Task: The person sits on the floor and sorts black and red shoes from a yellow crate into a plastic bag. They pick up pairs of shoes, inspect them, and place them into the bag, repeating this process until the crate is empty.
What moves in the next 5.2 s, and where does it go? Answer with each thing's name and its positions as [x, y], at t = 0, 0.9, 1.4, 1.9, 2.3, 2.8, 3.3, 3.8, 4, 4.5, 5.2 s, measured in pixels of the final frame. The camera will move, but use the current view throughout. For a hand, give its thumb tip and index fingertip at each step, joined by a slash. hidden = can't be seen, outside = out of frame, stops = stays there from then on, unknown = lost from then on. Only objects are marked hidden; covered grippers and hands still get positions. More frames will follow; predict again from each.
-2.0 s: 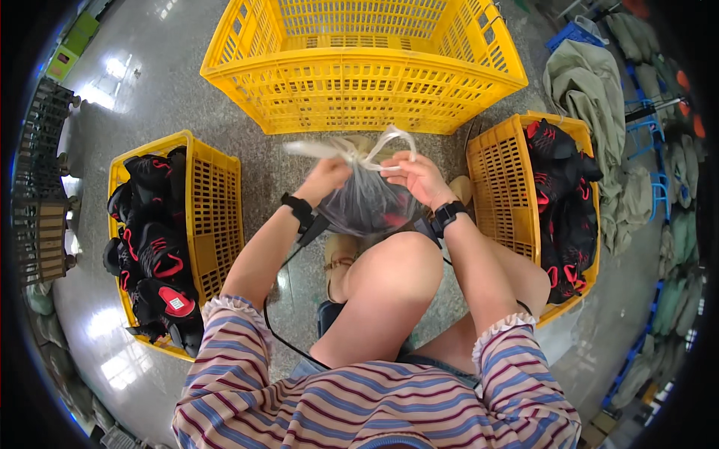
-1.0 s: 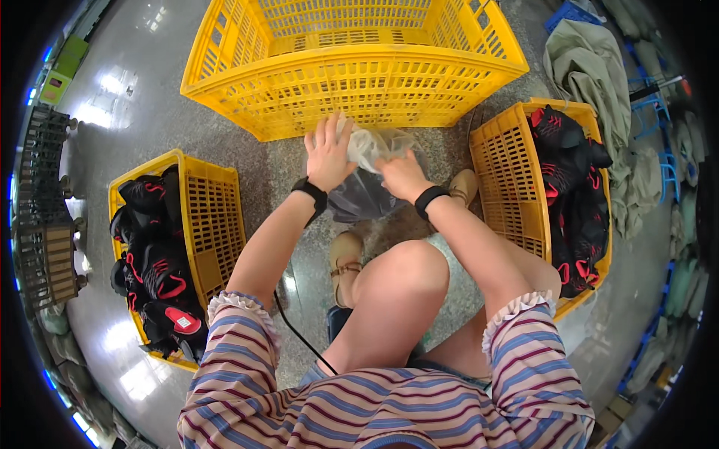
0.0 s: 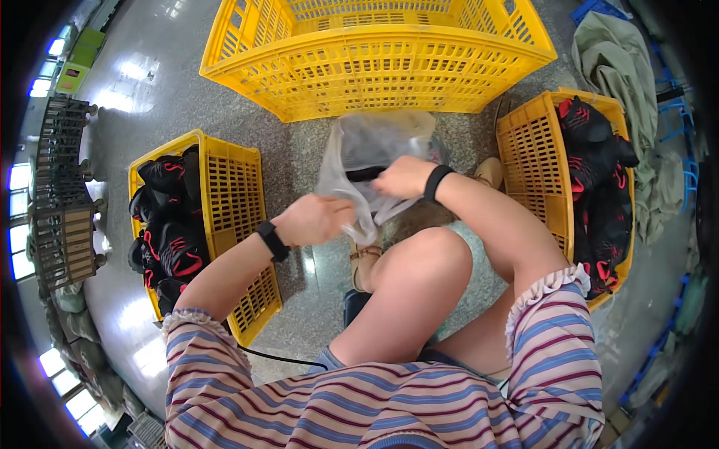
translucent plastic bag: [376, 168] [362, 157] [365, 165] [390, 187] [390, 187] [390, 187] [390, 187] [390, 187] [390, 187] [390, 187] [396, 169]
stack of black and red shoe uppers: hidden [363, 140] [375, 149] [354, 116] [363, 132] [477, 172] [374, 85] [418, 145] [423, 46] [615, 244] [596, 191]
left hand: [330, 225]/[336, 218] [289, 146]/[289, 144] [365, 155]/[360, 131] [336, 128]/[336, 98] [305, 141]/[326, 79] [377, 208]/[364, 86] [294, 162]/[266, 74] [355, 132]/[334, 46] [337, 62]/outside [622, 203]/[630, 158] [366, 163]/[366, 167]
right hand: [391, 184]/[384, 177] [403, 143]/[404, 144] [400, 142]/[397, 129] [410, 88]/[404, 63] [405, 133]/[411, 86] [523, 135]/[473, 81] [549, 118]/[523, 89] [475, 240]/[526, 106] [525, 251]/[595, 228] [623, 300]/[641, 235] [605, 177]/[623, 182]

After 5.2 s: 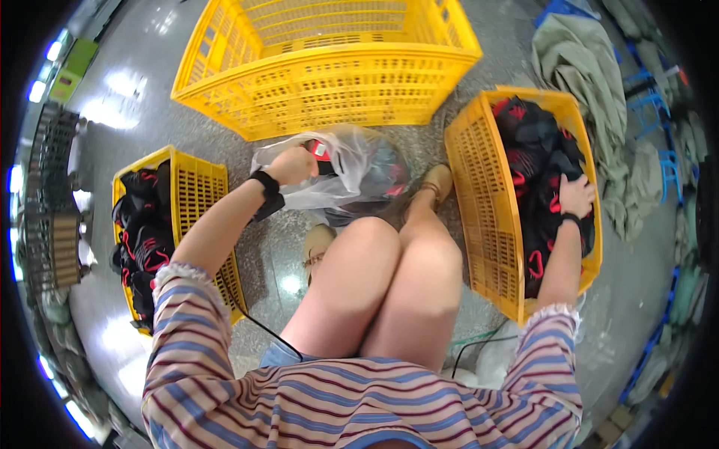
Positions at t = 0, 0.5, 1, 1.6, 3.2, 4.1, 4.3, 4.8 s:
translucent plastic bag: [343, 174] [343, 160] [360, 167] [378, 176] [334, 162] [334, 162] [334, 162] [329, 154]
stack of black and red shoe uppers: [557, 193] [575, 186] [575, 186] [575, 186] hidden hidden hidden hidden
bunch of black and red shoe uppers: hidden [322, 150] [351, 150] [376, 159] [304, 123] [120, 220] [137, 229] hidden
black and red shoe upper: hidden hidden hidden hidden [490, 98] [578, 191] stops
left hand: [314, 168]/[315, 172] [384, 169]/[394, 162] [379, 162]/[367, 141] [373, 158]/[364, 154] [287, 110]/[288, 103] [121, 220]/[112, 209] [155, 213]/[153, 199] [273, 156]/[281, 145]
right hand: [567, 178]/[588, 182] [372, 153]/[364, 148] [403, 147]/[393, 137] [423, 178]/[434, 177] [502, 107]/[510, 82] [610, 236]/[618, 235] [631, 231]/[636, 224] [377, 157]/[372, 152]

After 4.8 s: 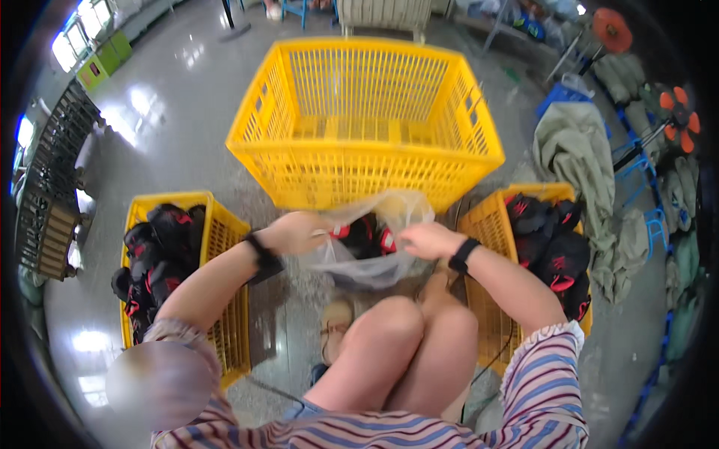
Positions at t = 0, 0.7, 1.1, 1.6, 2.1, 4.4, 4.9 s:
translucent plastic bag: [368, 241] [376, 257] [379, 259] [370, 266] [358, 266] [344, 275] [344, 275]
stack of black and red shoe uppers: [362, 236] [376, 258] [381, 270] [390, 277] [374, 273] [301, 221] [267, 241]
left hand: [326, 238]/[331, 229] [384, 275]/[391, 258] [385, 283]/[397, 264] [370, 285]/[383, 272] [355, 280]/[378, 259] [271, 223]/[284, 192] [207, 239]/[236, 220]
right hand: [409, 247]/[404, 242] [411, 258]/[406, 256] [420, 268]/[413, 265] [421, 283]/[422, 285] [407, 301]/[398, 301] [389, 293]/[382, 250] [321, 291]/[329, 261]

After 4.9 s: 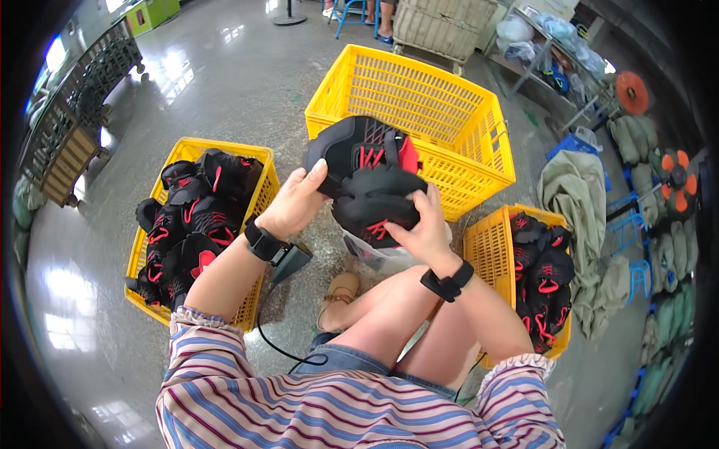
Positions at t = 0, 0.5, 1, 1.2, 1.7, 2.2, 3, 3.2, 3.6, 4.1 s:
translucent plastic bag: [382, 254] [382, 254] [382, 254] [382, 254] [388, 232] [374, 235] [402, 229] stops
stack of black and red shoe uppers: [365, 177] [296, 235] [161, 269] [163, 267] [164, 273] stops
black and red shoe uppers with strap: hidden hidden hidden hidden [376, 228] [368, 238] [374, 196] [390, 195] [372, 143] [420, 168]
pair of black and red shoe uppers: hidden hidden hidden hidden [392, 224] [378, 215] [430, 177] [448, 168] [479, 197] [515, 209]
left hand: [320, 162]/[341, 159] [283, 247]/[275, 215] [180, 280]/[173, 261] [167, 281]/[166, 264] [379, 238]/[378, 224] [361, 236]/[366, 224] [376, 196]/[382, 188] [374, 187]/[381, 171] [407, 149]/[420, 147] [448, 178]/[465, 181]
right hand: [389, 227]/[405, 202] [322, 239]/[319, 200] [443, 204]/[438, 193] [469, 225]/[465, 219] [401, 238]/[400, 238] [389, 222]/[388, 215] [448, 197]/[446, 190] [464, 187]/[461, 177] [505, 191]/[502, 175] [538, 230]/[535, 213]

